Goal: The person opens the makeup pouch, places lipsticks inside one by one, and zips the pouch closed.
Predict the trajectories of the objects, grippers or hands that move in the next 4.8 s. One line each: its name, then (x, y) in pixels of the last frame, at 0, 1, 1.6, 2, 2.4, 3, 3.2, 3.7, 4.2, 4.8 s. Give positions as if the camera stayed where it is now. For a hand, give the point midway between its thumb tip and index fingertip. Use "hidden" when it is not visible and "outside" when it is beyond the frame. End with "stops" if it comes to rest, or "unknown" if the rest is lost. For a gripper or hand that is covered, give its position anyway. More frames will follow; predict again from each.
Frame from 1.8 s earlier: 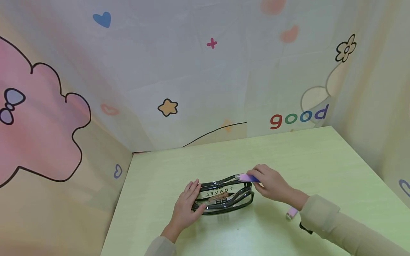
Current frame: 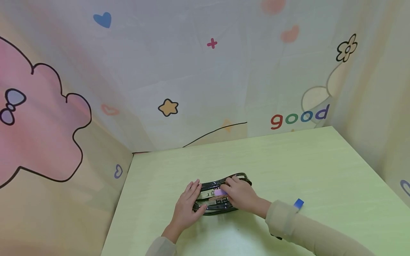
pink and blue gradient lipstick: (222, 192) (210, 197) stops
pink and blue gradient lipstick: (297, 206) (297, 206) (297, 206) (297, 206) (297, 206) (297, 206) (297, 206) (296, 212) (292, 209) (289, 206)
right hand: (225, 188) (227, 188) (247, 181) (263, 183) (275, 187) (284, 196) (285, 197) stops

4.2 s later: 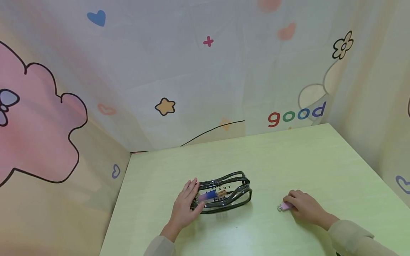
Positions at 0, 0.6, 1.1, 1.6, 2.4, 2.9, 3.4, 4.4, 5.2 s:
pink and blue gradient lipstick: (288, 206) (284, 203) (281, 198) (275, 189) (255, 177) (239, 181) (229, 185) (219, 192) (219, 195)
right hand: (284, 199) (282, 197) (279, 193) (273, 184) (253, 175) (239, 178) (230, 182) (222, 188) (222, 190)

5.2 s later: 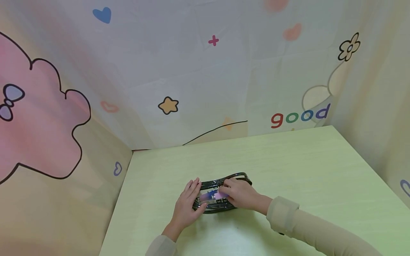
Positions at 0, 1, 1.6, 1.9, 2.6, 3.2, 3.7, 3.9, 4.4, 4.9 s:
pink and blue gradient lipstick: (222, 195) (224, 193) (230, 190) stops
right hand: (224, 190) (226, 189) (234, 182) (237, 181) (238, 181) (239, 179) (249, 170) (249, 173) (249, 178) (250, 183)

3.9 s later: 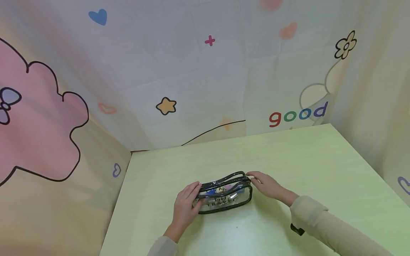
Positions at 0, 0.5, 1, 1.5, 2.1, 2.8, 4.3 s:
right hand: (248, 172) (247, 177) (248, 182) (251, 186) (251, 187) (251, 185) (249, 184)

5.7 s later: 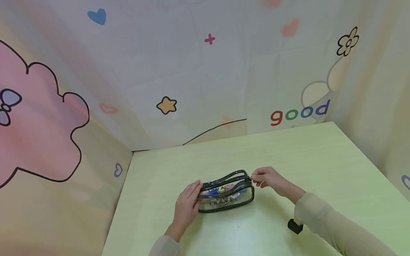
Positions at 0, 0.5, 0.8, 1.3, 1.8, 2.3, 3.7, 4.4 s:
right hand: (251, 175) (247, 176) (242, 176) (234, 182) (228, 184) (226, 184) (236, 182) (236, 179)

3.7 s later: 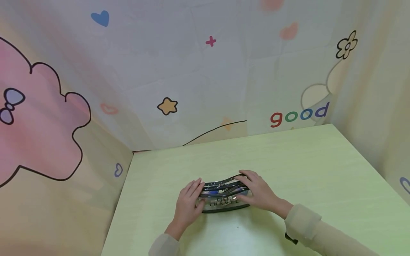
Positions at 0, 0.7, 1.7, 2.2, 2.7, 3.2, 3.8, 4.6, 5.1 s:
left hand: (206, 186) (221, 188) (226, 187) (228, 187) (228, 188) (227, 189) (224, 189) (227, 189) (228, 188)

